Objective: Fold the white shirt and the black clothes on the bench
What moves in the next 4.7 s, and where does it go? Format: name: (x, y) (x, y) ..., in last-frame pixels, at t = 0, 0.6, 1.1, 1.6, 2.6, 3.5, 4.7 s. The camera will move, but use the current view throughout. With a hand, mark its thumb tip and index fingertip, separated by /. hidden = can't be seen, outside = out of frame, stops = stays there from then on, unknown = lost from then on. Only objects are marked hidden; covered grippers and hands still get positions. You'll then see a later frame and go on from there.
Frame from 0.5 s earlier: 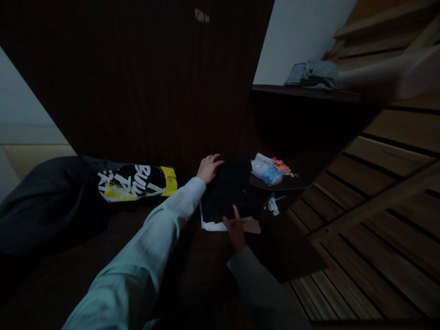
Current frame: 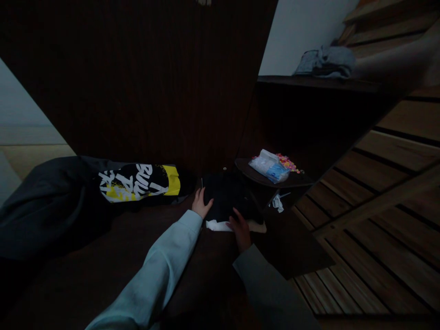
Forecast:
black T-shirt with yellow and white print: (142, 182) (142, 182) (142, 182) (142, 182) (145, 183) (152, 225) (149, 249)
left hand: (212, 199)/(206, 187) (212, 206)/(214, 195) (212, 206)/(213, 195) (211, 206)/(213, 194) (134, 195)/(116, 199) (175, 237)/(172, 243) (92, 265)/(88, 265)
right hand: (230, 217)/(232, 208) (230, 217)/(229, 208) (229, 189)/(232, 184) (223, 231)/(217, 215) (223, 226)/(220, 216) (194, 242)/(194, 219) (206, 247)/(209, 247)

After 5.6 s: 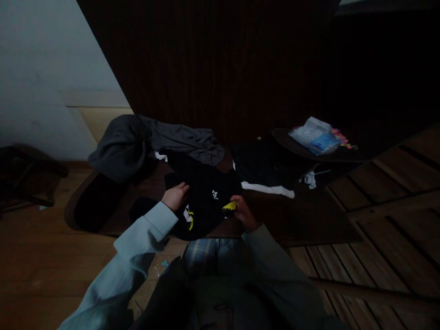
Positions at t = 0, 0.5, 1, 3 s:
black T-shirt with yellow and white print: (203, 197) (206, 219) (215, 222) (211, 213)
left hand: (187, 195)/(190, 192) (192, 187)/(190, 177) (180, 182)/(177, 182) (171, 176)/(168, 177)
right hand: (235, 212)/(233, 201) (247, 196)/(240, 196) (273, 186)/(276, 181) (240, 183)/(241, 176)

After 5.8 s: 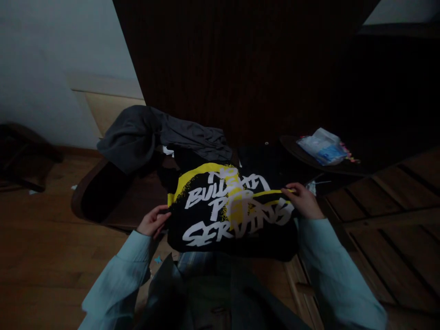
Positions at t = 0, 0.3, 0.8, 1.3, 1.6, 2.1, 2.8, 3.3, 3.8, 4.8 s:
black T-shirt with yellow and white print: (230, 206) (224, 213) (211, 218) (209, 218) (209, 228) (209, 228) (211, 230) (213, 230) (214, 231) (211, 221)
left hand: (168, 213)/(167, 210) (184, 211)/(184, 205) (180, 212)/(182, 206) (174, 215)/(175, 202) (181, 209)/(182, 203) (184, 199)/(185, 195) (188, 209)/(191, 201) (194, 214)/(200, 206) (195, 208)/(193, 210) (185, 195)/(181, 185)
right hand: (282, 188)/(287, 188) (261, 202)/(260, 199) (234, 224)/(231, 219) (229, 208)/(227, 199) (232, 222)/(234, 224) (234, 193)/(236, 187) (234, 192)/(235, 188) (236, 193)/(236, 192) (242, 190)/(240, 189) (230, 212)/(232, 197)

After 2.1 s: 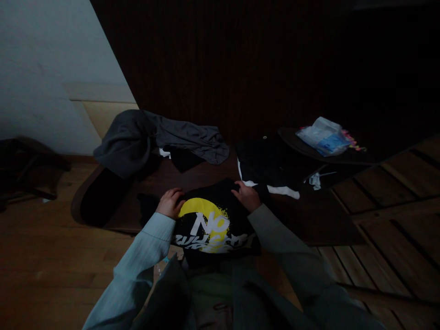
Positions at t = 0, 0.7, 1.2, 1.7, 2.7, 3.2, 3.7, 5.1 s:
black T-shirt with yellow and white print: (208, 227) (210, 230) (213, 230) (213, 230) (210, 221) (213, 221) (214, 223) (217, 220)
left hand: (182, 200)/(183, 196) (186, 210)/(190, 201) (191, 214)/(198, 206) (192, 209)/(191, 211) (183, 195)/(179, 186) (169, 192)/(164, 190) (161, 188)/(159, 186) (167, 183)/(164, 183)
right hand: (233, 191)/(235, 185) (233, 190)/(234, 185) (235, 191)/(235, 189) (240, 188)/(239, 186) (229, 210)/(231, 195) (232, 213)/(233, 199) (255, 193)/(259, 193) (269, 181)/(272, 181)

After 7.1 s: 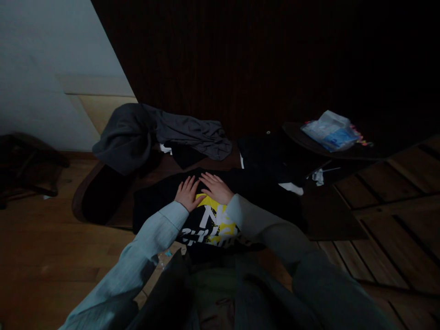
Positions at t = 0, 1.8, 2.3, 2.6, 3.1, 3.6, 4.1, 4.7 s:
right hand: (202, 191)/(199, 180) (211, 182)/(208, 173) stops

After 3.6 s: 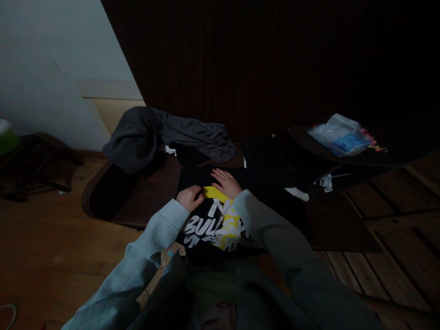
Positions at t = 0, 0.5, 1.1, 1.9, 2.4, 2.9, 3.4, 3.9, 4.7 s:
left hand: (202, 195)/(201, 197) (210, 213)/(207, 216) (169, 222)/(175, 209) (165, 214)/(167, 210) (164, 215)/(167, 215) (167, 220)/(172, 216) (173, 227)/(186, 218) (174, 222)/(184, 219) (204, 174)/(202, 177)
right hand: (213, 184)/(210, 175) (213, 184)/(210, 175) (220, 180)/(215, 179) (205, 193)/(203, 184) (205, 195)/(206, 197) (210, 194)/(212, 196) (207, 188)/(202, 185) (208, 187)/(205, 179) (206, 189)/(205, 182)

